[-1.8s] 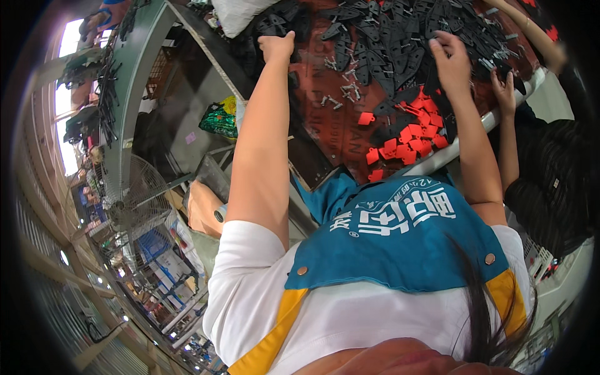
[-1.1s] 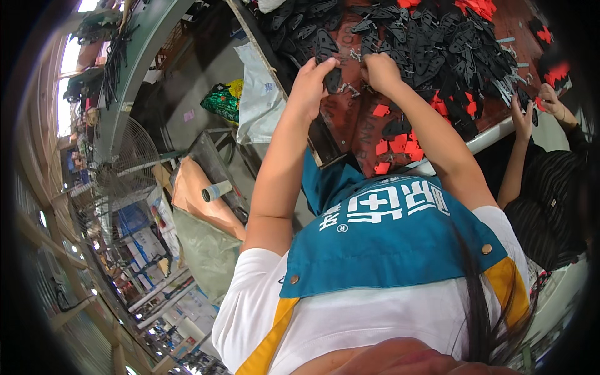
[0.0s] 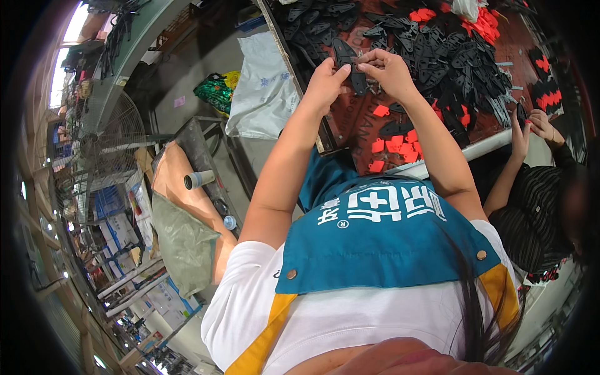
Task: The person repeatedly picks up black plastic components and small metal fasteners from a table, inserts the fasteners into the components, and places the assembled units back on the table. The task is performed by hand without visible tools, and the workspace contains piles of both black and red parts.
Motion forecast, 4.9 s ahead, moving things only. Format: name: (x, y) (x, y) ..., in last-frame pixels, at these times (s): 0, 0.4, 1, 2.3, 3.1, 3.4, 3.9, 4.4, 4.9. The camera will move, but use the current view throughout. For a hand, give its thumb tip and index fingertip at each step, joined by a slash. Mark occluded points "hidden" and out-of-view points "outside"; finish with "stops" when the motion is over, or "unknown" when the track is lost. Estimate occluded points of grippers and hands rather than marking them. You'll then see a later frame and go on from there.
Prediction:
black plastic plate: (350, 66) (350, 65) (452, 45) hidden hidden hidden hidden hidden hidden
black plastic plate: hidden hidden hidden (342, 62) (349, 62) (380, 52) hidden hidden hidden
left hand: (348, 65)/(351, 65) (350, 65)/(352, 65) (340, 50)/(335, 40) (339, 55)/(343, 55) (348, 59)/(350, 57) (359, 74)/(350, 64) (313, 48)/(314, 45) (316, 52)/(320, 54) (318, 57)/(322, 58)
right hand: (362, 65)/(361, 61) (362, 64)/(362, 64) (449, 42)/(456, 43) (359, 44)/(359, 46) (359, 58)/(362, 63) (388, 45)/(392, 51) (412, 61)/(417, 52) (374, 84)/(372, 82) (372, 83)/(363, 78)

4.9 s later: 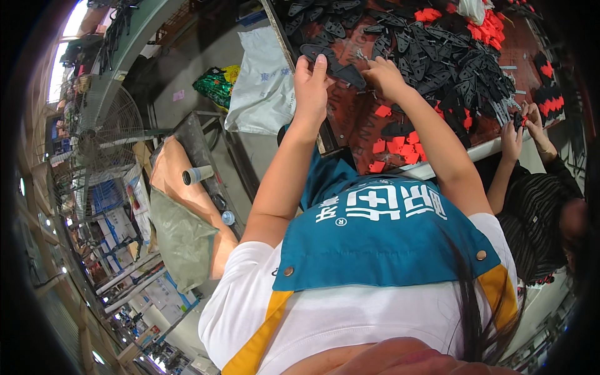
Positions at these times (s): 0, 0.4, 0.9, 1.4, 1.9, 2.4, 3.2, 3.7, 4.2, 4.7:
black plastic plate: (333, 66) (340, 69) (343, 69) (351, 64) (429, 66) hidden hidden hidden hidden hidden
black plastic plate: hidden hidden hidden hidden (320, 60) (348, 47) (342, 52) (355, 56) (348, 54) (348, 50)
small metal fastener: (362, 57) (357, 60) (348, 63) (357, 59) hidden hidden hidden hidden hidden hidden
left hand: (321, 55)/(324, 56) (333, 58)/(334, 60) (336, 60)/(336, 61) (335, 58)/(334, 55) (313, 99)/(321, 83) (339, 63)/(334, 53) (350, 54)/(343, 50) (365, 65)/(359, 60) (366, 67)/(357, 56) (365, 62)/(352, 53)
right hand: (374, 82)/(365, 76) (363, 65)/(360, 59) (356, 64)/(355, 63) (368, 58)/(369, 59) (427, 63)/(435, 55) (386, 79)/(385, 75) (371, 85)/(372, 80) (381, 59)/(376, 54) (375, 66)/(374, 61) (386, 56)/(383, 58)

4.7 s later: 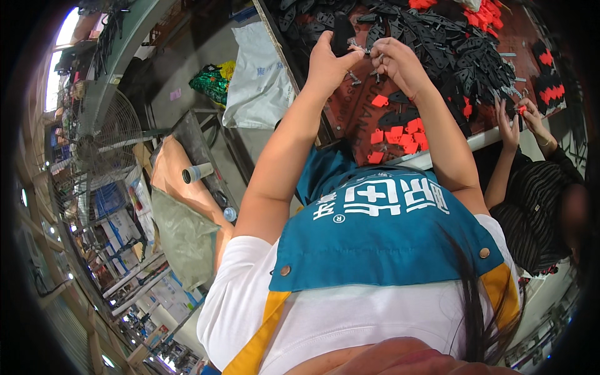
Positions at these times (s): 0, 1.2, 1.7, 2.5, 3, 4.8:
black plastic plate: (341, 39) (335, 38) (338, 40) (351, 49) (359, 54) hidden
left hand: (359, 51)/(345, 42) (356, 44)/(345, 38) (356, 46)/(350, 43) (347, 37)/(360, 49) (357, 43)/(360, 54) (373, 50)/(374, 51)
right hand: (381, 44)/(377, 46) (369, 53)/(373, 58) (367, 50)/(364, 51) (360, 44)/(360, 46) (371, 43)/(371, 51) (383, 59)/(381, 68)

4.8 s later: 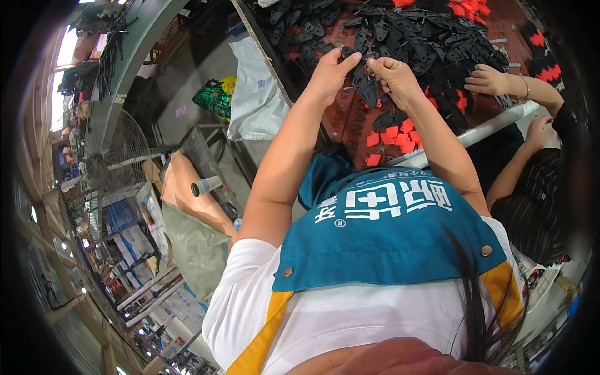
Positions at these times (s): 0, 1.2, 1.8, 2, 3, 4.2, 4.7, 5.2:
black plastic plate: hidden hidden hidden hidden hidden (334, 45) (333, 48) (348, 69)
left hand: (359, 55)/(361, 55) (364, 61)/(360, 65) (323, 66)/(300, 50) (321, 54)/(305, 48) (350, 54)/(347, 60) (336, 96)/(328, 79) (335, 65)/(325, 58) (336, 45)/(345, 47)
right hand: (369, 62)/(369, 71) (375, 63)/(377, 72) (412, 62)/(409, 53) (400, 60)/(394, 53) (368, 64)/(367, 64) (374, 46)/(375, 43) (367, 45)/(373, 45) (362, 60)/(359, 58)

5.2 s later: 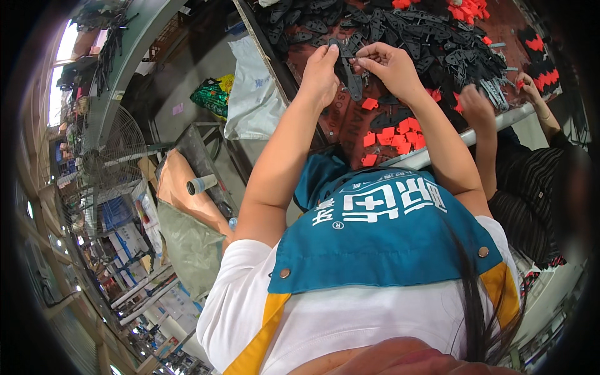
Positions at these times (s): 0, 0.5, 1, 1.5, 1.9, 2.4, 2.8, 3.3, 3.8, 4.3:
black plastic plate: (347, 69) (352, 66) (420, 38) hidden hidden hidden hidden hidden hidden hidden
small metal fasteners: hidden hidden hidden hidden (357, 58) (368, 55) stops
left hand: (335, 45)/(344, 47) (338, 38)/(348, 43) (330, 94)/(320, 72) (326, 70)/(314, 59) (339, 59)/(343, 54) (364, 59)/(362, 54) (365, 58)/(362, 59) (365, 58)/(366, 63) (365, 57)/(362, 55) (362, 51)/(361, 53)
right hand: (361, 60)/(358, 58) (361, 57)/(360, 65) (413, 36)/(425, 32) (367, 71)/(364, 66) (359, 65)/(360, 61) (372, 45)/(371, 53) (371, 51)/(375, 63) (371, 57)/(376, 55) (374, 51)/(378, 60) (379, 49)/(377, 55)

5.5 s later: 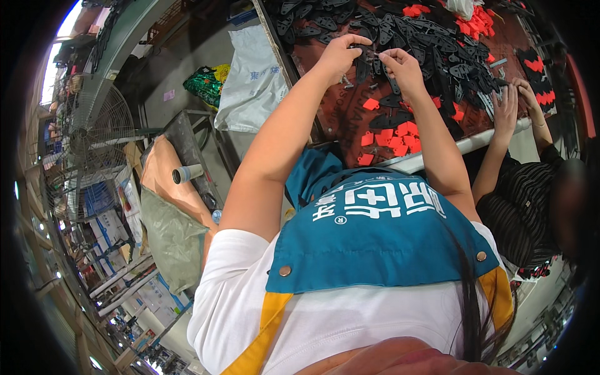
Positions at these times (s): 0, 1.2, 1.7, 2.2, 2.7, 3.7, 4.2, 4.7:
black plastic plate: (361, 58) (411, 41) hidden hidden hidden hidden hidden hidden
black plastic plate: hidden hidden hidden (343, 37) (360, 60) hidden hidden hidden
black plastic plate: hidden hidden hidden hidden hidden hidden (328, 45) (363, 59)
small metal fastener: hidden hidden (395, 66) (378, 68) (374, 61) hidden hidden hidden
small metal fastener: hidden hidden hidden hidden hidden hidden (406, 60) (377, 59)
left hand: (365, 48)/(371, 45) (323, 32)/(324, 25) (325, 43)/(327, 36) (342, 32)/(348, 34) (357, 47)/(366, 58) (311, 37)/(309, 30) (326, 56)/(315, 36) (360, 51)/(370, 54)
right hand: (381, 55)/(380, 57) (419, 50)/(416, 52) (408, 70)/(403, 64) (398, 63)/(388, 60) (383, 62)/(380, 61) (445, 51)/(437, 54) (420, 63)/(415, 57) (388, 61)/(383, 60)

